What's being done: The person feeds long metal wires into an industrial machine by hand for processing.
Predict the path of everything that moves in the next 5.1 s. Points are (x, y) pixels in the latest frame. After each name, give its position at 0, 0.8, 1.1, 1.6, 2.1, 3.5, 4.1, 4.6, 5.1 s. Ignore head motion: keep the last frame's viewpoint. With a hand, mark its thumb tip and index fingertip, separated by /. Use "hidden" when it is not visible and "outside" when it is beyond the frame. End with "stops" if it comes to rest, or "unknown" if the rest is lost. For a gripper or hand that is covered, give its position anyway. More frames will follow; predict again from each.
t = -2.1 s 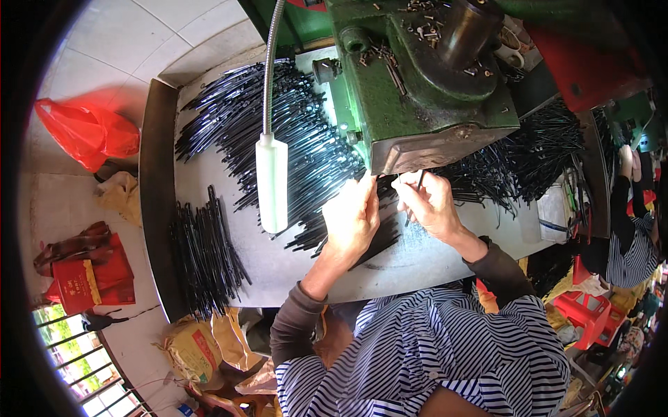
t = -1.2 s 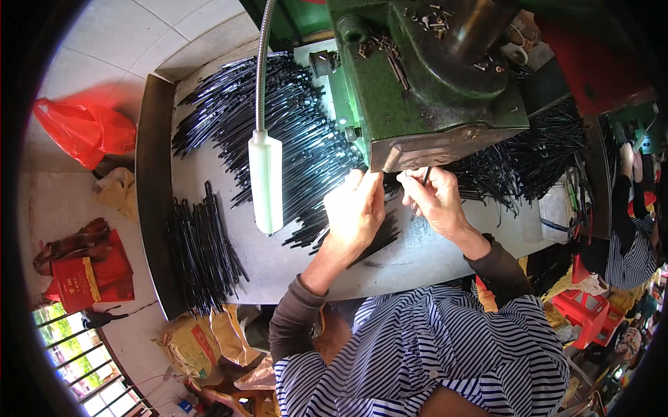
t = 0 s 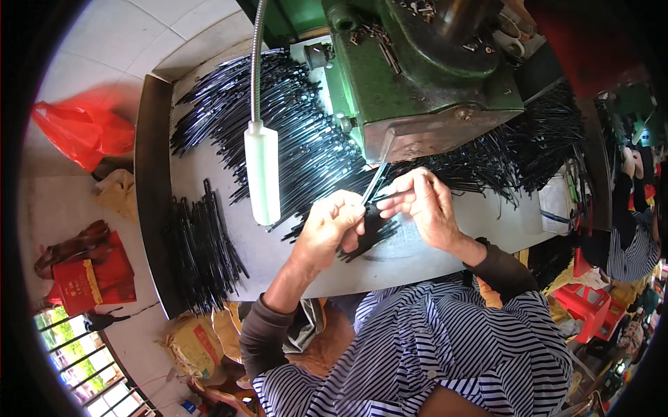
black hinged metal rib assembly: (376, 186) (374, 178) (382, 179) (392, 165) (394, 162) (435, 223) (387, 244) (387, 220) (383, 224)
left hand: (359, 207)/(363, 204) (353, 208)/(360, 212) (333, 190)/(346, 186) (345, 146)/(357, 143) (347, 153)/(358, 154) (372, 198)/(386, 192) (368, 189)/(372, 186) (391, 176)/(387, 169) (391, 176)/(387, 163)
right hand: (420, 175)/(403, 186) (399, 166)/(382, 173) (443, 157)/(424, 162) (454, 138)/(437, 141) (451, 138)/(437, 145) (512, 177)/(516, 164) (392, 186)/(395, 186) (404, 169)/(402, 172) (399, 168)/(396, 169)

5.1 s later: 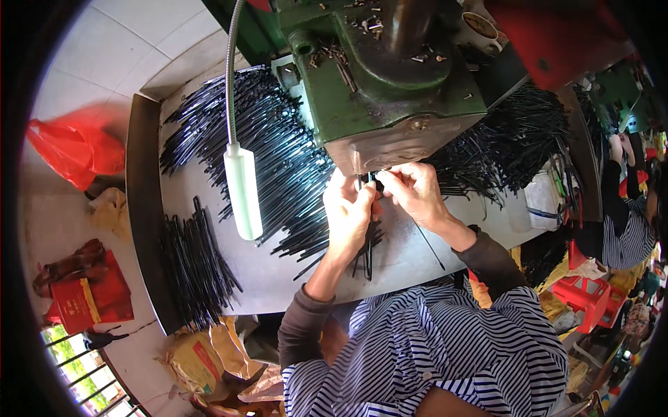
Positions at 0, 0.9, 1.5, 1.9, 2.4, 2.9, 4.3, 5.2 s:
black hinged metal rib assembly: (368, 231) (375, 230) (382, 229) (379, 231) (348, 238) (217, 246) stops
thin black metal wire: (421, 232) (400, 246) (411, 240) (407, 244) (343, 244) (237, 273) stops
left hand: (375, 184)/(370, 172) (377, 176)/(372, 164) (377, 153)/(370, 156) (378, 159)/(373, 155) (361, 167)/(359, 175) (346, 261)/(340, 254) (362, 187)/(361, 181) (368, 174)/(369, 164)
right hand: (382, 176)/(380, 177) (382, 195)/(388, 225) (384, 183)/(388, 214) (388, 187)/(387, 219) (455, 198)/(458, 194) (428, 197)/(429, 194) (382, 198)/(384, 198) (384, 172)/(381, 174)

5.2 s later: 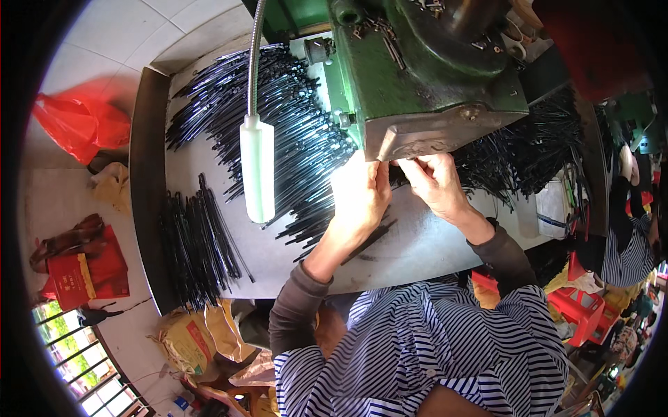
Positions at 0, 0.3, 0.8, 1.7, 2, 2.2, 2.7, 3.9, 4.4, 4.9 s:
black hinged metal rib assembly: (394, 163) (394, 163) (395, 163) (430, 214) (423, 228) (421, 220) (417, 190) (420, 170) (375, 188) (367, 181)
left hand: (384, 163)/(386, 153) (381, 165)/(386, 152) (380, 174)/(381, 162) (302, 159)/(295, 150) (304, 162)/(297, 153) (315, 154)/(318, 145) (348, 169)/(353, 160) (376, 170)/(381, 162) (358, 201)/(359, 206) (341, 203)/(346, 212)
right hand: (401, 163)/(397, 164) (402, 161)/(397, 164) (402, 161)/(394, 164) (439, 219)/(436, 214) (432, 232)/(431, 224) (428, 226)/(430, 222) (408, 202)/(413, 200) (406, 176)/(403, 173) (405, 179)/(396, 185) (385, 163)/(370, 169)

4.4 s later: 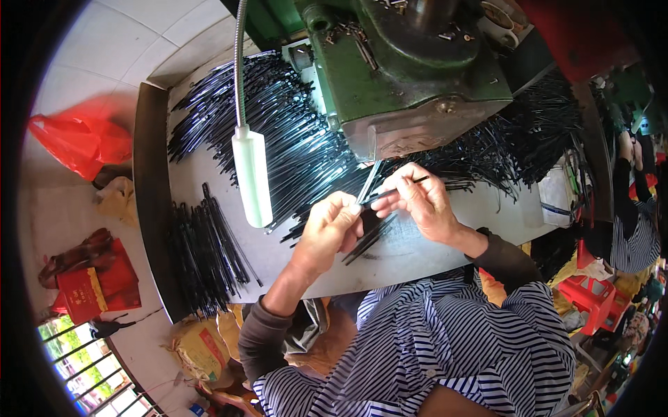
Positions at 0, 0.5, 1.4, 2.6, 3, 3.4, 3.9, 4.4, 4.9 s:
black hinged metal rib assembly: (372, 188) (364, 181) (385, 162) (416, 185) (422, 235) (378, 228) (380, 220) (375, 219) (380, 226)
left hand: (356, 202)/(357, 207) (339, 205)/(345, 214) (345, 150)/(353, 147) (361, 172)/(371, 169) (383, 200)/(384, 200) (365, 184)/(370, 181) (386, 182)/(390, 183) (376, 176)/(384, 179) (384, 179)/(378, 165)
right hand: (401, 177)/(392, 184) (380, 163)/(366, 170) (438, 137)/(423, 141) (517, 179)/(513, 174) (466, 169)/(465, 163) (393, 181)/(387, 170) (399, 193)/(398, 177) (418, 168)/(416, 161) (399, 166)/(399, 171)

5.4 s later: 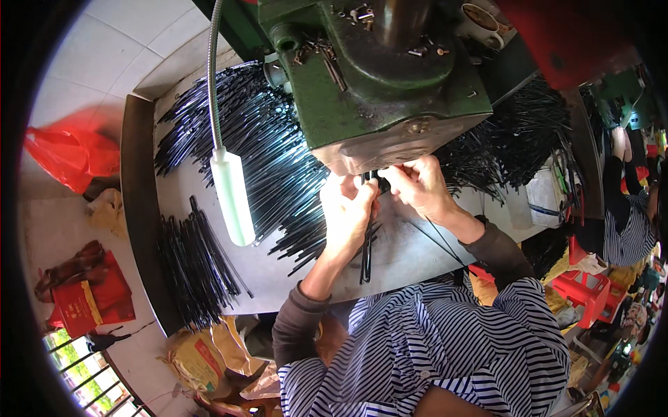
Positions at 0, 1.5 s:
black hinged metal rib assembly: (368, 231) (384, 223)
left hand: (375, 182)/(372, 173) (376, 158)/(367, 151)
right hand: (385, 169)/(383, 177) (385, 175)/(393, 201)

